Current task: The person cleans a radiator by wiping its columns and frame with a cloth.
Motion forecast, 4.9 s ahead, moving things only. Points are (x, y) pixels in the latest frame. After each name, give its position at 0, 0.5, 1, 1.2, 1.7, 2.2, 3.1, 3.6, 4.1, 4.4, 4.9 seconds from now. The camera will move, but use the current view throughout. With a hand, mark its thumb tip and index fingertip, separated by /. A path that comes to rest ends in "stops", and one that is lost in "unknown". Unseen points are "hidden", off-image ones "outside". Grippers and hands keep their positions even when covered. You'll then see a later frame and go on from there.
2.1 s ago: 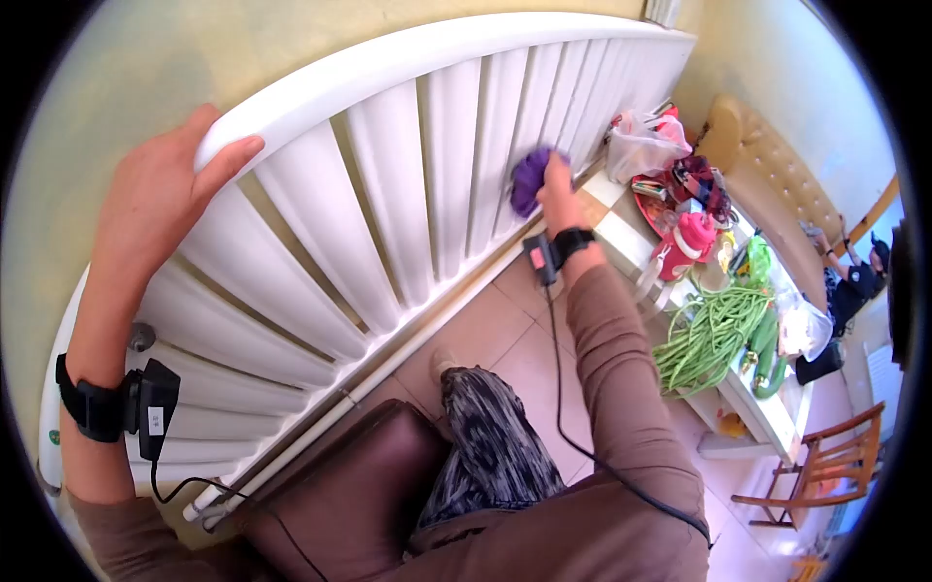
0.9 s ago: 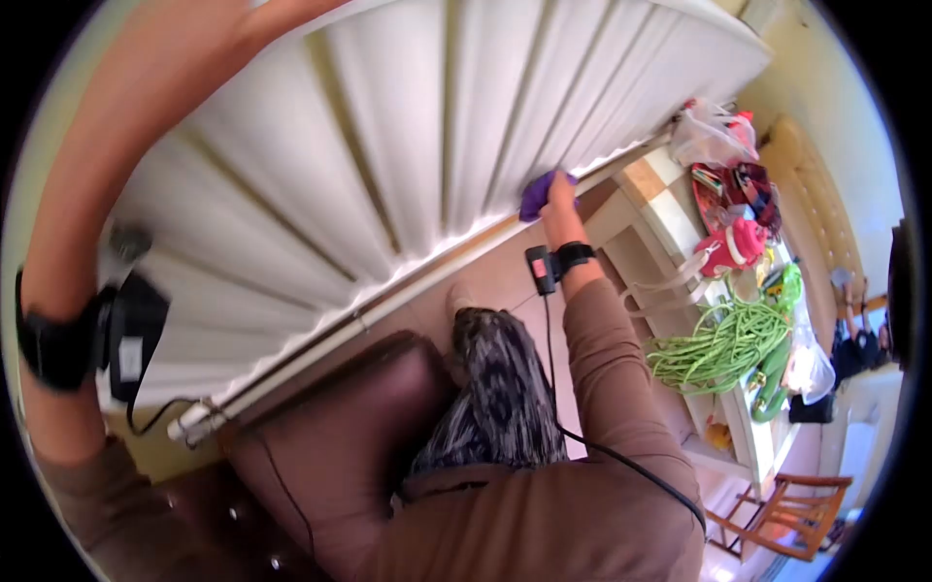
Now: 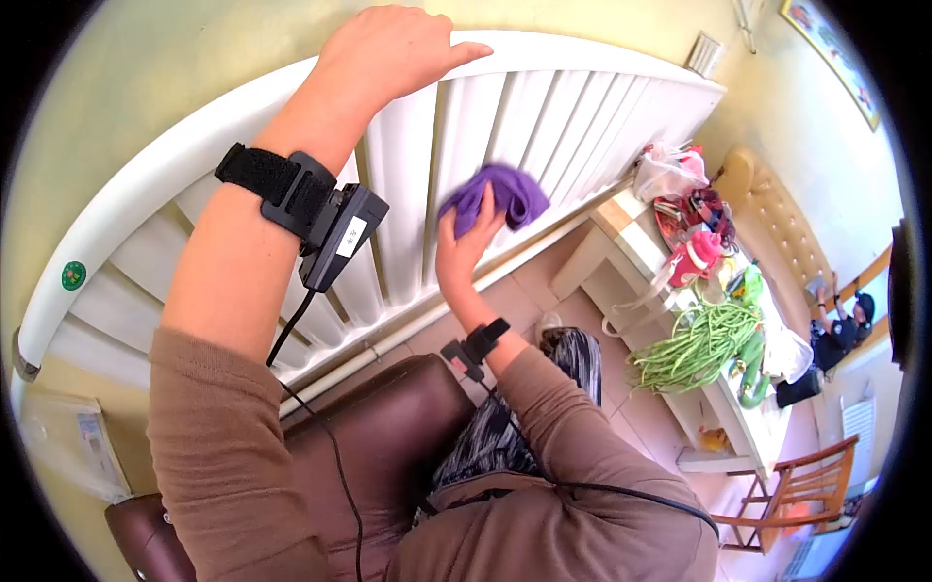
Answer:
purple cloth: (495, 196) (435, 282) (465, 127) (430, 126) (405, 292) (335, 101) (373, 303) (423, 149) (416, 303) (435, 299) (493, 106)
left hand: (473, 52)/(420, 47) (487, 54)/(422, 44) (287, 90)/(267, 91) (251, 111)/(230, 108) (247, 110)/(220, 107) (245, 114)/(208, 112) (247, 110)/(201, 119) (249, 111)/(208, 114) (238, 116)/(209, 108) (245, 114)/(212, 109) (246, 112)/(210, 115)
right hand: (450, 210)/(489, 185) (441, 261)/(440, 261) (422, 113)/(477, 88) (343, 180)/(388, 129) (381, 324)/(380, 298) (288, 192)/(305, 146) (396, 318)/(372, 316) (368, 179)/(390, 134) (407, 287)/(413, 276) (424, 285)/(423, 280) (435, 115)/(473, 91)

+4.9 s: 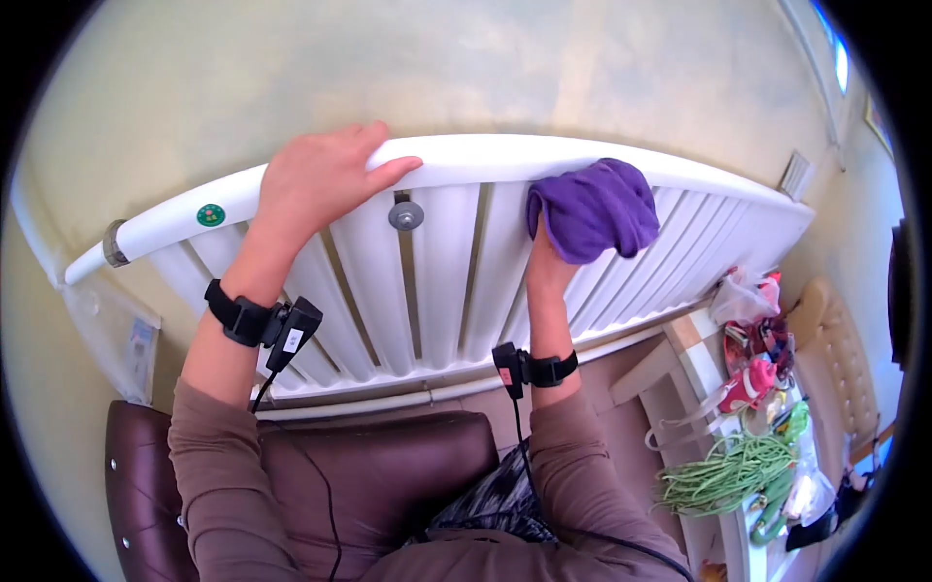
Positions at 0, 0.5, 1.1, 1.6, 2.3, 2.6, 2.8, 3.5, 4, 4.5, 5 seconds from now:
purple cloth: (594, 210) (530, 342) (590, 292) (579, 262) (570, 335) (636, 261) (638, 204) (584, 333) (690, 217) (608, 328) (677, 244)
left hand: (405, 161)/(372, 149) (409, 160)/(374, 149) (403, 158)/(369, 150) (399, 157)/(375, 140) (394, 153)/(374, 139) (403, 153)/(378, 143) (391, 149)/(374, 135) (364, 142)/(358, 131) (359, 144)/(353, 130) (327, 140)/(322, 126) (392, 150)/(365, 137)
right hand: (546, 207)/(581, 193) (515, 331)/(522, 323) (583, 283)/(579, 276) (546, 253)/(583, 226) (573, 321)/(565, 317) (618, 245)/(608, 239) (597, 212)/(620, 198) (589, 321)/(588, 314) (663, 205)/(673, 196) (605, 310)/(622, 305) (678, 230)/(671, 221)

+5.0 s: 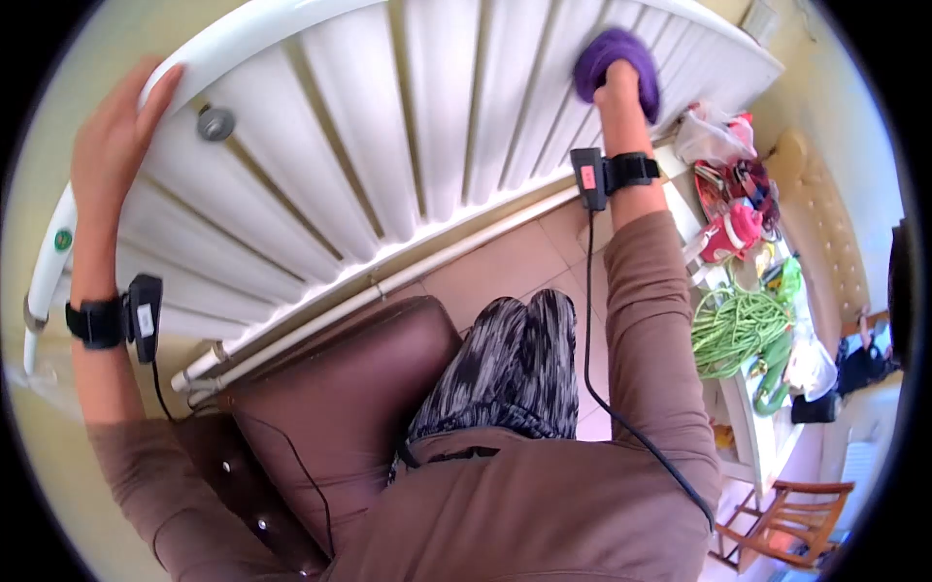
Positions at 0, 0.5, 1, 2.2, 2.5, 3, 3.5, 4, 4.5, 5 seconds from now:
purple cloth: (616, 68) (404, 285) (303, 380) (98, 330) (96, 318) (120, 322) (193, 335) (181, 346) (204, 347) (141, 345)
left hand: (171, 71)/(157, 73) (356, 330)/(309, 281) (260, 377)/(275, 347) (110, 313)/(69, 317) (110, 303)/(69, 315) (118, 307)/(82, 315) (181, 327)/(155, 337) (142, 300)/(117, 320) (197, 322)/(159, 333) (110, 312)/(74, 320)
right hand: (613, 51)/(604, 44) (374, 299)/(359, 268) (326, 415)/(291, 394) (223, 7)/outside outside outside outside outside outside outside

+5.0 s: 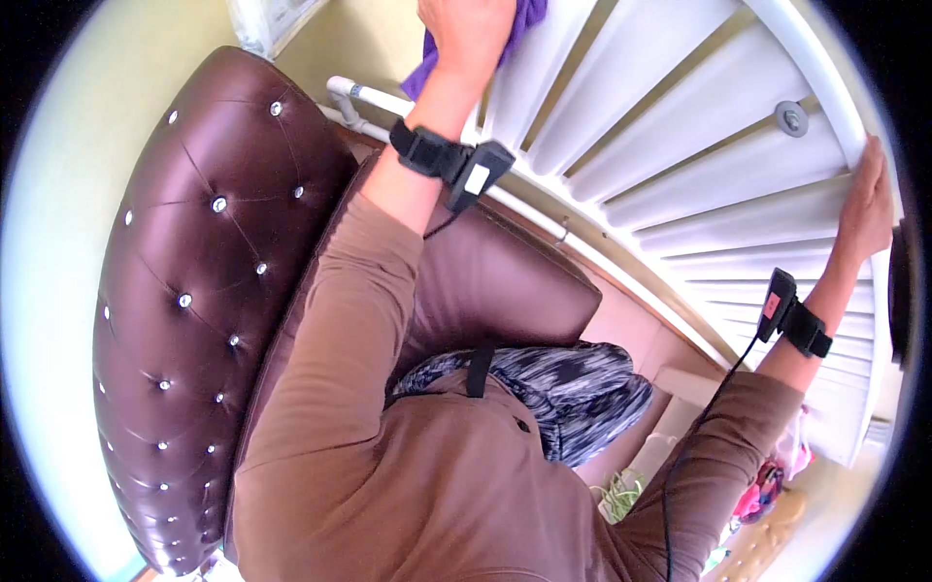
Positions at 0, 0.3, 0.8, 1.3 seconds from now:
purple cloth: (481, 32) (473, 57) (466, 139) outside
left hand: outside (480, 34)/outside (461, 121)/(427, 113) outside

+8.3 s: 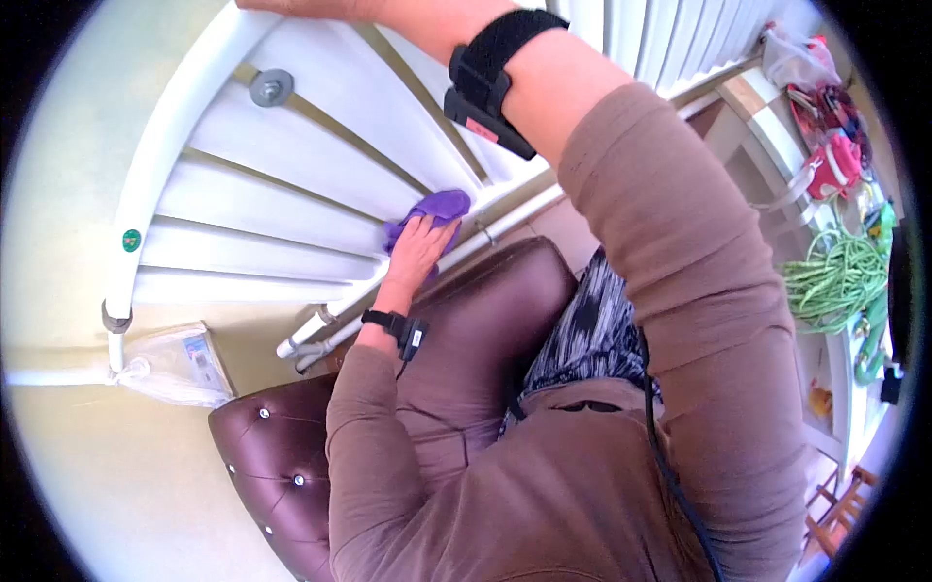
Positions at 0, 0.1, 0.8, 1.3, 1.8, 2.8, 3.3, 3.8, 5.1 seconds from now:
purple cloth: (433, 220) (424, 199) (414, 140) (472, 202) (437, 118) (502, 194) (585, 162) (556, 217) (528, 101)
left hand: (436, 235)/(457, 209) (429, 218)/(453, 187) (442, 145)/(446, 109) (489, 222)/(506, 198) (459, 87)/(461, 46) (501, 181)/(505, 151) (603, 197)/(614, 121) (557, 209)/(553, 128) outside
right hand: outside outside outside outside outside (557, 6)/outside (657, 173)/(579, 162) (635, 154)/(554, 140) (496, 71)/(507, 64)

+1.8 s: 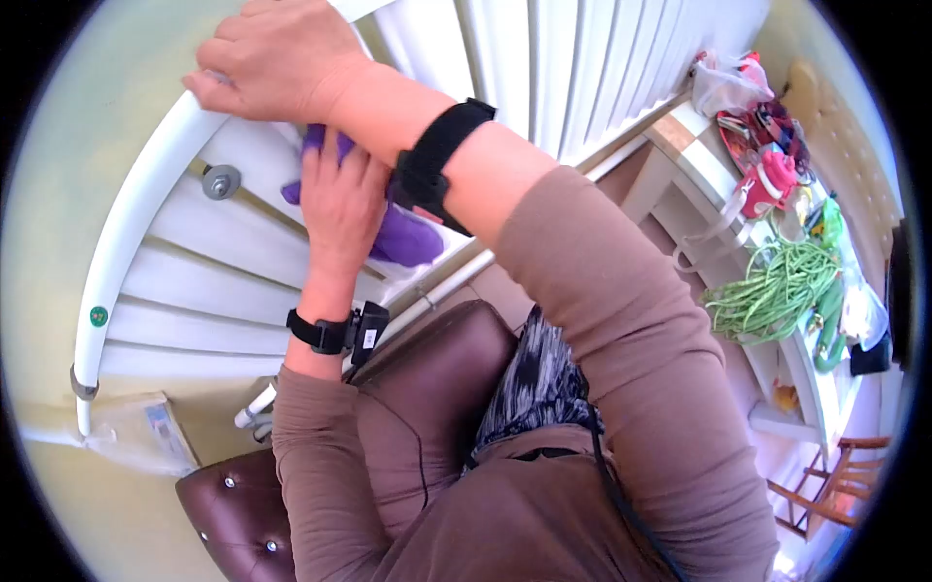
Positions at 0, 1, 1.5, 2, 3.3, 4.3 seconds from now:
purple cloth: (371, 208) (435, 270) (506, 243) (483, 294) (456, 180) (460, 99)
left hand: (390, 175)/(392, 136) (434, 258)/(437, 228) (515, 286)/(522, 217) (477, 296)/(472, 221) (309, 46)/(241, 51) (314, 42)/(249, 40)
right hand: (194, 75)/(224, 65) (475, 102)/(470, 72) (577, 239)/(506, 234) (552, 229)/(478, 222) (426, 154)/(437, 144) (398, 118)/(424, 87)

